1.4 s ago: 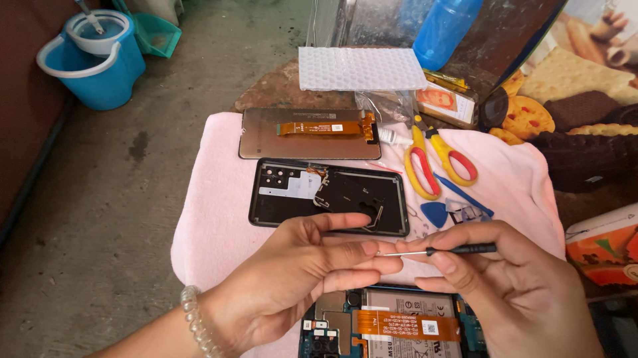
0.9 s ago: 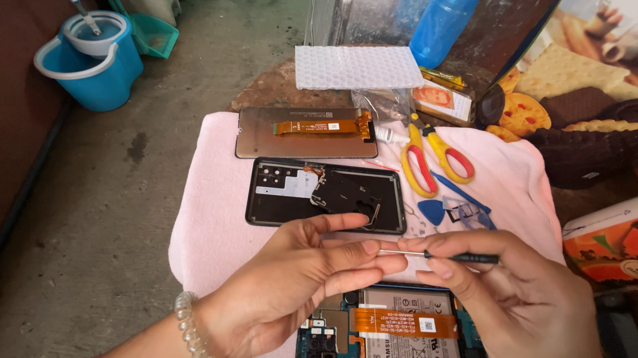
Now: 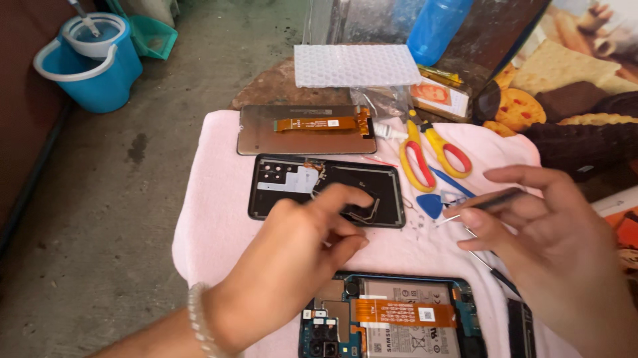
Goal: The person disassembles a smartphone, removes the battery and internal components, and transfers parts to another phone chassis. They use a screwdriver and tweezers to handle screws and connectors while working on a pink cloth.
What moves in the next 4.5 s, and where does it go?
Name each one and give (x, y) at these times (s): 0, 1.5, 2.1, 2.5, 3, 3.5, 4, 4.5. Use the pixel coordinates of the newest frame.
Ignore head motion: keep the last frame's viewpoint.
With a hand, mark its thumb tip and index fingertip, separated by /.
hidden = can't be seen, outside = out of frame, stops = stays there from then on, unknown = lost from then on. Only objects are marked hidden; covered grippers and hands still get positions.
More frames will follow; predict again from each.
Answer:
small black-handled precision screwdriver: (484, 205) (452, 205) (485, 217) (475, 226) (474, 232) (460, 241) (400, 262) (390, 265)
left hand: (359, 241)/(363, 210) (413, 243)/(399, 238) (416, 226)/(424, 246) (410, 233)/(418, 250) (405, 240)/(418, 257) (393, 268)/(405, 268) (351, 305)/(357, 296) (323, 296)/(345, 294)
right hand: (474, 214)/(489, 181) (451, 215)/(448, 202) (477, 222)/(478, 204) (468, 231)/(471, 217) (471, 236)/(473, 223) (450, 247)/(456, 232) (394, 278)/(397, 260) (388, 275)/(388, 260)

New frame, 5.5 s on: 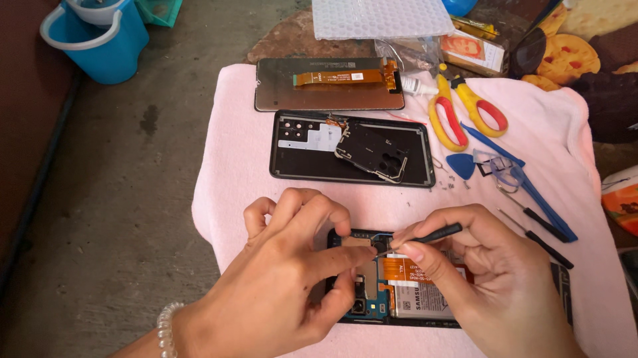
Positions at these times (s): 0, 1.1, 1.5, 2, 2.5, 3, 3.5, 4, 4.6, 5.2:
small black-handled precision screwdriver: (423, 240) (422, 244) (427, 246) (433, 246) (433, 254) (430, 254) (427, 253) (429, 250) stops
left hand: (343, 288)/(363, 265) (342, 282)/(370, 259) (337, 287)/(371, 265) (336, 289)/(375, 268) (336, 291)/(374, 261) (330, 293)/(369, 257) (331, 291)/(365, 266) (332, 292)/(370, 265) (327, 289)/(382, 265) (323, 281)/(382, 262)

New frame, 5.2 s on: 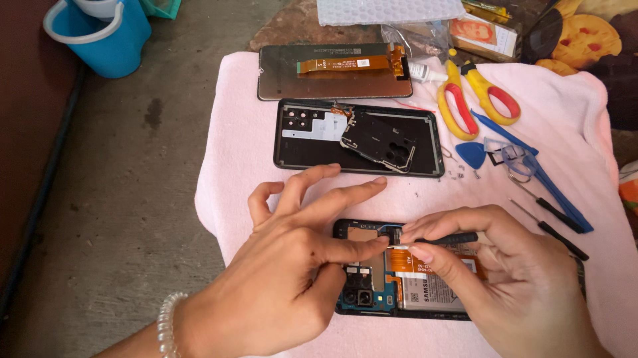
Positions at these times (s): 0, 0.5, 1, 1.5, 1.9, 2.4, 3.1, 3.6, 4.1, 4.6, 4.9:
small black-handled precision screwdriver: (436, 242) (429, 240) (431, 239) (431, 240) (428, 240) (430, 239) (431, 238) (434, 236) (428, 236) (408, 197) (386, 199)
left hand: (328, 275)/(390, 256) (327, 268)/(382, 250) (322, 277)/(378, 259) (324, 269)/(381, 257) (326, 269)/(385, 259) (325, 267)/(382, 246) (323, 268)/(382, 245) (327, 267)/(381, 249) (326, 271)/(378, 244) (365, 345)/(372, 198) (364, 335)/(370, 235)
right hand: (428, 256)/(426, 235) (426, 252)/(424, 233) (426, 252)/(421, 234) (427, 253)/(421, 235) (421, 255)/(417, 237) (428, 253)/(423, 234) (427, 252)/(423, 233) (431, 252)/(427, 234) (426, 255)/(421, 235) (409, 207)/(398, 182) (388, 204)/(380, 165)

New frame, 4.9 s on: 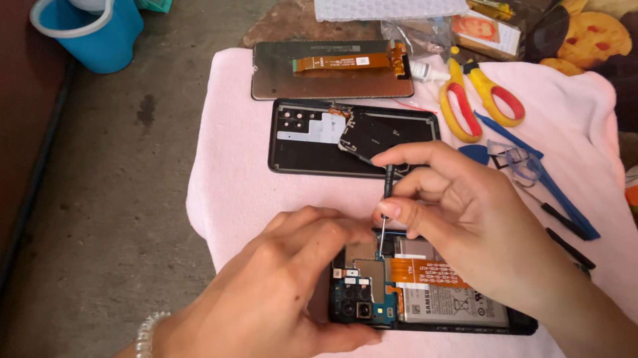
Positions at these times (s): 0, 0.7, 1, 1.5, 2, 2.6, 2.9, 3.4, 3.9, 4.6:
small black-handled precision screwdriver: (386, 203) (384, 200) (385, 200) (394, 198) (606, 130) (631, 139) (630, 145) (613, 156) (597, 164) (581, 168)
left hand: (363, 347)/(369, 242) (374, 334)/(379, 274) (375, 333)/(380, 275) (375, 334)/(374, 266) (387, 274)/(386, 261) (383, 261)/(379, 236) (374, 256)/(377, 231) (377, 259)/(372, 225) (388, 241)/(374, 220) (383, 266)/(380, 254)
right hand: (388, 208)/(379, 167) (385, 205)/(372, 163) (386, 205)/(373, 162) (394, 208)/(384, 163) (587, 117)/(605, 76) (635, 123)/outside (629, 129)/outside (611, 151)/(635, 121) (595, 150)/(623, 116) (569, 152)/(613, 121)

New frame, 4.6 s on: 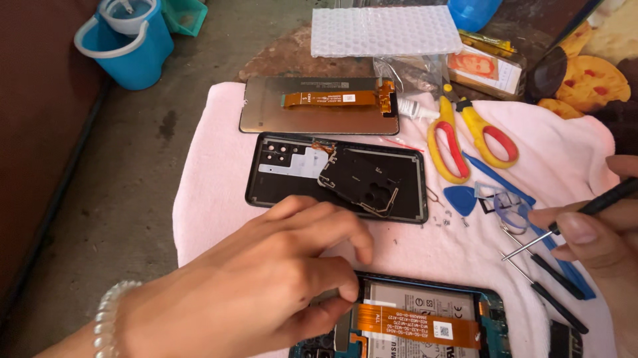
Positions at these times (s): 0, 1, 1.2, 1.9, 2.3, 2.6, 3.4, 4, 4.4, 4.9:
small black-handled precision screwdriver: (572, 217) (520, 233) (503, 235) (498, 234) (496, 233) (492, 233) (487, 241) (476, 264) (498, 281) (482, 314)
left hand: (337, 321)/(334, 308) (343, 298)/(346, 286) (350, 281)/(347, 267) (344, 301)/(344, 295) (351, 296)/(371, 289) (352, 299)/(381, 295) (363, 296)/(388, 295) (358, 305)/(386, 266) (358, 288)/(374, 286) (362, 282)/(391, 281)
right hand: (555, 202)/(608, 168) (511, 231)/(545, 193) (498, 233)/(535, 190) (489, 234)/(527, 189) (490, 234)/(527, 187) (491, 236)/(523, 188) (487, 242)/(517, 196) (478, 259)/(505, 226) (520, 263)/(504, 240) (510, 314)/(441, 293)

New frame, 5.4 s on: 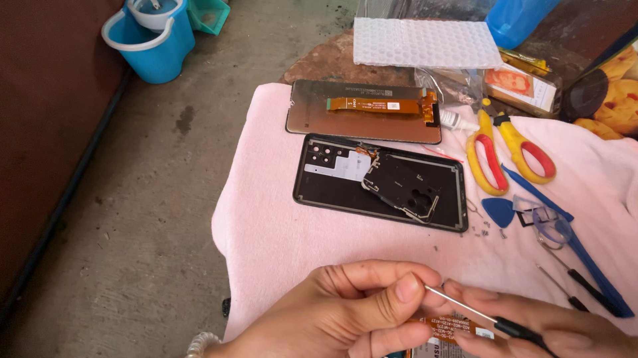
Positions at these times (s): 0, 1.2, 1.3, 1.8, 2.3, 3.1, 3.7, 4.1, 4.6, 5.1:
small black-handled precision screwdriver: (508, 326) (507, 328) (507, 328) (504, 326) (551, 283) (490, 316) (453, 315) (493, 334) (476, 306) (462, 304)
left hand: (411, 285)/(435, 287) (412, 301)/(433, 289) (413, 302)/(434, 290) (413, 295)/(432, 291) (399, 305)/(434, 285) (396, 311)/(418, 254) (396, 292)/(405, 246) (410, 304)/(418, 271) (398, 319)/(402, 302) (358, 327)/(389, 312)
right hand: (543, 314)/(473, 304) (524, 330)/(482, 307) (536, 332)/(483, 308) (538, 318)/(475, 306) (560, 275)/(564, 255) (501, 321)/(498, 300) (490, 331)/(461, 309) (484, 339)/(484, 323) (469, 317)/(480, 296) (452, 310)/(461, 296)

